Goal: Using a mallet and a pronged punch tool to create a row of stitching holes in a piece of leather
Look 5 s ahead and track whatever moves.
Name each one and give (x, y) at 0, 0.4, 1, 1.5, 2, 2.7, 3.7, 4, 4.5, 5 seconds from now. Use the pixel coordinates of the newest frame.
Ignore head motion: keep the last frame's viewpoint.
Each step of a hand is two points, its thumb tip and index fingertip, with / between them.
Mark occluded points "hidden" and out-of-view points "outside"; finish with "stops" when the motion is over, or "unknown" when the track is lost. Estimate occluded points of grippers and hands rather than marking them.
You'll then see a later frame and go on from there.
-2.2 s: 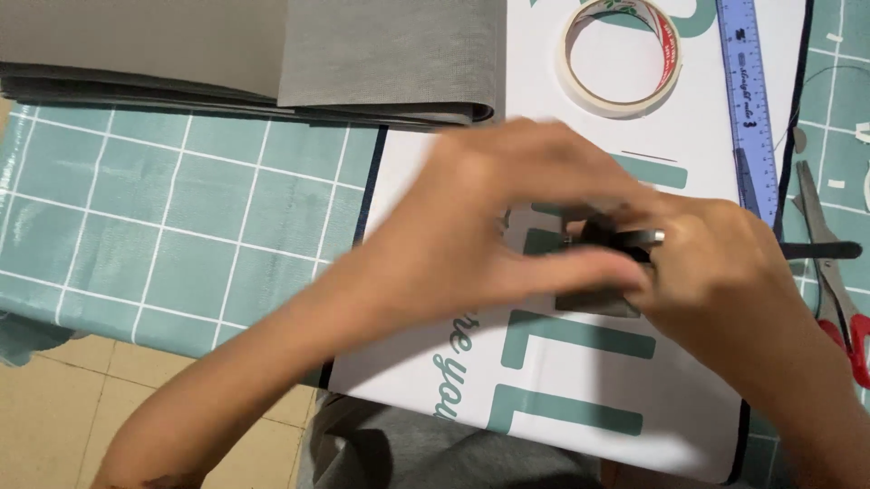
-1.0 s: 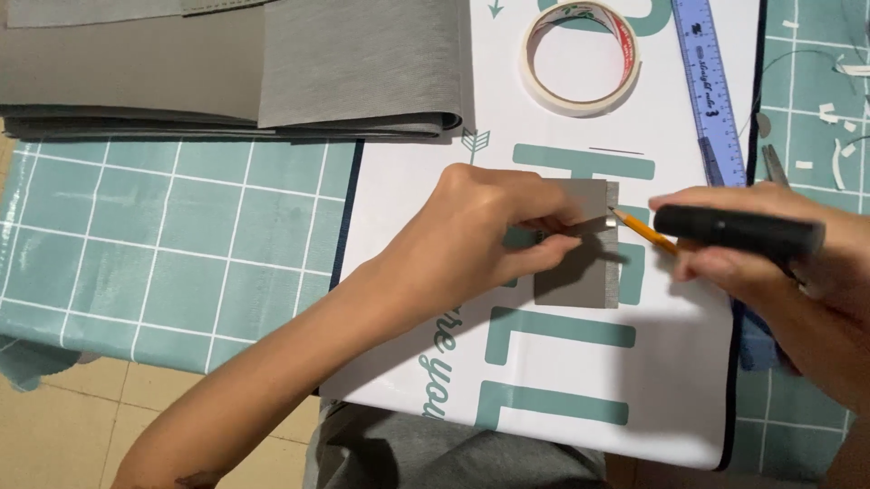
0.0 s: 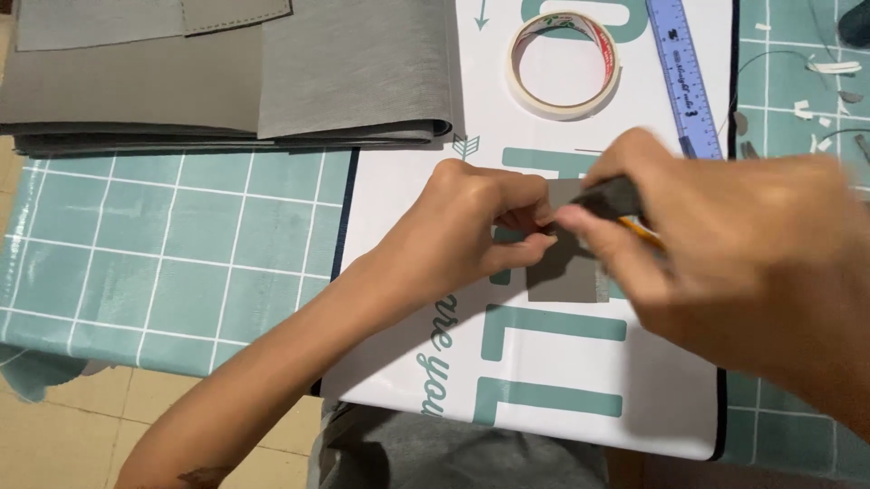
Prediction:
black mallet: (612, 198) (612, 189) (608, 196) (733, 174) (605, 218) (661, 226) (622, 222) stops
metal pronged punch: (551, 224) (550, 223) (546, 222) (572, 224) (549, 223) (630, 200) (593, 207) stops
left hand: (545, 237)/(529, 236) (541, 237)/(526, 237) (537, 236)/(519, 236) (550, 242)/(537, 235) (548, 286)/(543, 197) (557, 279)/(535, 188) (534, 302)/(532, 266) (532, 301)/(534, 267) (533, 303)/(534, 268) (532, 295)/(523, 266)
right hand: (556, 218)/(608, 198) (575, 202)/(620, 197) (601, 200)/(644, 213) (589, 258)/(628, 120) (565, 235)/(550, 213) (574, 214)/(582, 212) (557, 228)/(561, 204) (556, 223)/(564, 207) stops

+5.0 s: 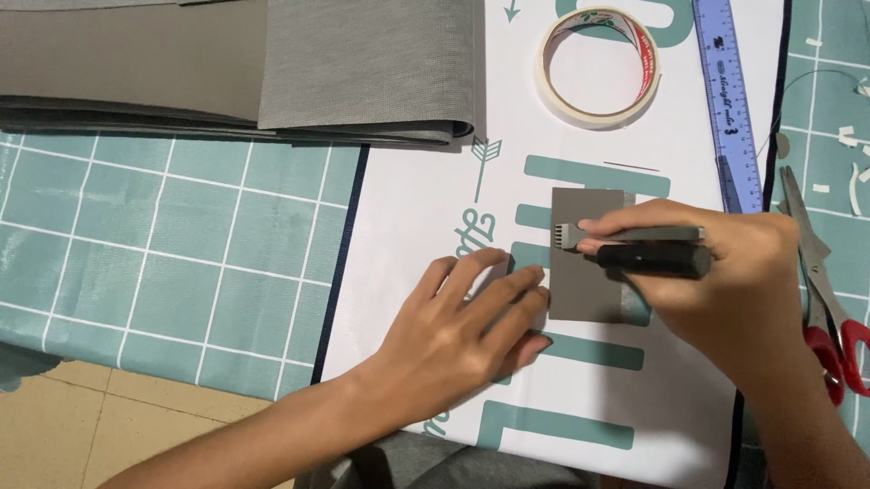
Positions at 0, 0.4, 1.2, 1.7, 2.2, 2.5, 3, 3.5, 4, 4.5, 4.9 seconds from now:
black mallet: (655, 258) (824, 222) outside outside outside (745, 275) (738, 274) (711, 280) (702, 281) (702, 281) (695, 291)
metal pronged punch: (629, 235) (753, 187) (848, 158) outside (801, 209) (689, 257) (684, 255) (662, 256) (655, 256) stops
small grey leather piece: (589, 255) (589, 255) (653, 275) (623, 335) (607, 249) (613, 276) stops
left hand: (549, 325)/(541, 293) (502, 221)/(568, 204) (589, 224)/(591, 233) (582, 408)/(633, 316) (539, 230)/(554, 237) (589, 420)/(618, 342) (578, 412)/(572, 363) (586, 419)/(591, 334) (579, 402)/(588, 327) stops
right hand: (582, 244)/(594, 234) (697, 189)/(712, 181) (830, 158)/(836, 133) (865, 145)/outside (723, 220)/(728, 217) (658, 288)/(656, 258) (643, 284)/(650, 257) (635, 266)/(631, 245) (627, 268)/(628, 247) (629, 269)/(627, 247) (631, 272)/(622, 255)

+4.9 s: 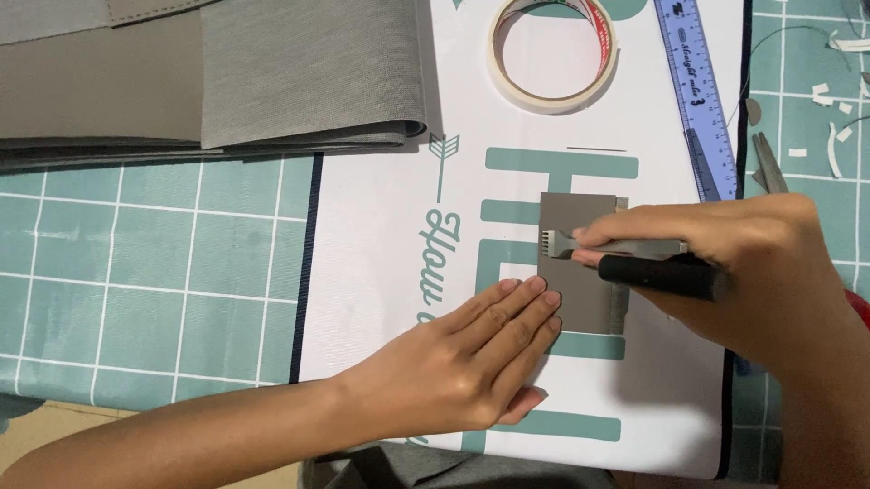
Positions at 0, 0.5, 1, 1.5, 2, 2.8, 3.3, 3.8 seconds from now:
black mallet: (661, 274) (662, 277) (662, 282) (652, 282) (655, 285) (661, 285) (661, 286) (676, 285)
left hand: (551, 392)/(558, 319) (552, 392)/(558, 319) (553, 396)/(557, 317) (551, 394)/(558, 319) (553, 395)/(563, 317) (553, 394)/(559, 316) (552, 395)/(562, 316) (552, 373)/(545, 347)
right hand: (595, 260)/(586, 243) (592, 259)/(591, 240) (598, 256)/(586, 243) (590, 250)/(584, 243) (615, 251)/(582, 250) (626, 249)/(581, 255) (629, 254)/(580, 256) (617, 257)/(586, 250)

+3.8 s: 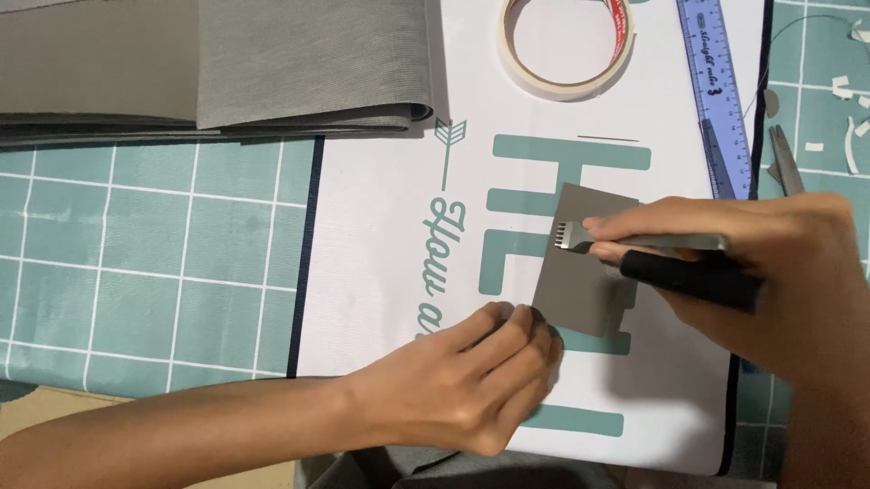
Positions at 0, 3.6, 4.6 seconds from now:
black mallet: (693, 280) (648, 335) (655, 336)
metal pronged punch: (640, 240) (634, 283) (640, 285)
left hand: (560, 368)/(553, 340) (535, 364)/(550, 333) (538, 357)/(556, 334)
right hand: (632, 249)/(599, 241) (612, 286)/(587, 260) (625, 296)/(594, 253)

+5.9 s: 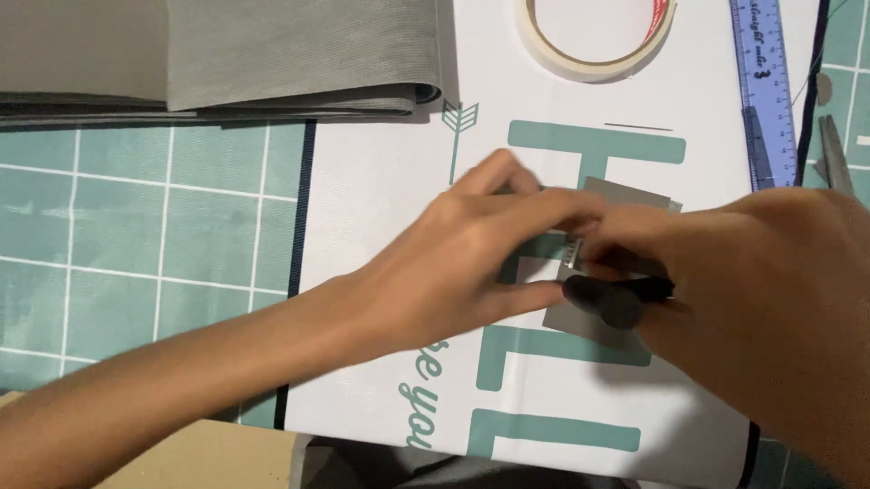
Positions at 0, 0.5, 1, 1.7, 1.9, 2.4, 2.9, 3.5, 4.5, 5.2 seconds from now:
black mallet: (614, 299) (771, 332) (775, 285) (830, 271) (809, 255) (823, 255) (772, 261) (766, 259) (857, 298) outside
metal pronged punch: (579, 250) (628, 268) (612, 256) (623, 254) (634, 259) (639, 257) (619, 250) (626, 251) (635, 254) (634, 261)
left hand: (563, 285)/(594, 218) (606, 285)/(612, 248) (600, 284)/(599, 250) (634, 295)/(634, 259) (634, 292)/(636, 264) (639, 294)/(629, 262) (641, 297)/(615, 269) stops
right hand: (615, 271)/(618, 277) (682, 280)/(688, 171) (656, 268)/(680, 190) (740, 279)/(865, 142) (793, 275)/(773, 210) (718, 281)/(754, 264) (752, 295)/(763, 261) (766, 289)/(775, 260) (814, 317)/(847, 270) outside

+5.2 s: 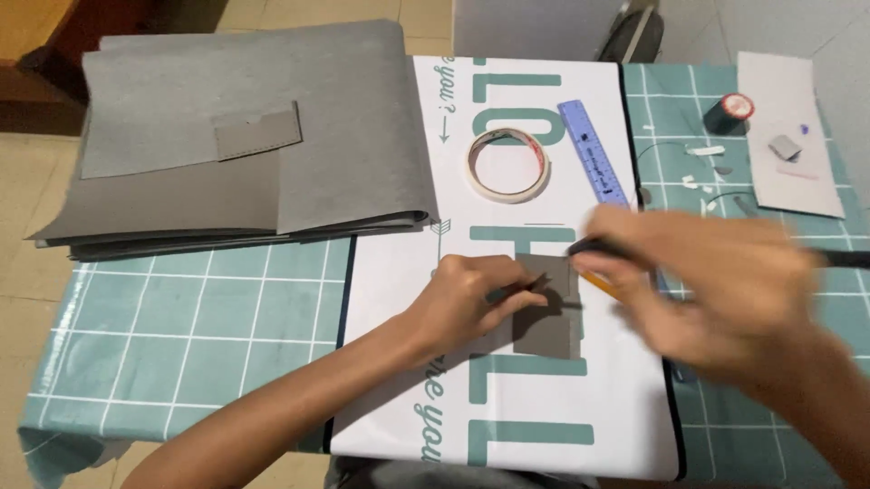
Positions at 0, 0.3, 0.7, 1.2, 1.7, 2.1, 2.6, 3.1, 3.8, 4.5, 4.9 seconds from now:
black mallet: (605, 251) (563, 262) (574, 264) (579, 290) (555, 297) (594, 280) (591, 290) (592, 293) (590, 300) (589, 307) (588, 313)
metal pronged punch: (536, 284) (529, 277) (530, 279) (527, 287) (536, 279) (569, 261) (563, 272) (562, 273) (561, 277) (561, 282) (559, 284)
left hand: (542, 298)/(531, 289) (541, 295)/(519, 290) (540, 296)/(518, 292) (536, 310)/(533, 286) (527, 336)/(520, 250) (527, 340)/(524, 255) (517, 356)/(510, 311) stops
right hand: (572, 245)/(584, 241) (565, 253)/(574, 254) (566, 255)/(574, 250) (527, 299)/(526, 280) (523, 298)/(514, 281) (544, 286)/(551, 263) (540, 287)/(551, 272) (543, 288)/(547, 272) (544, 288)/(546, 279) (565, 281)/(545, 287) (561, 285)/(543, 287)

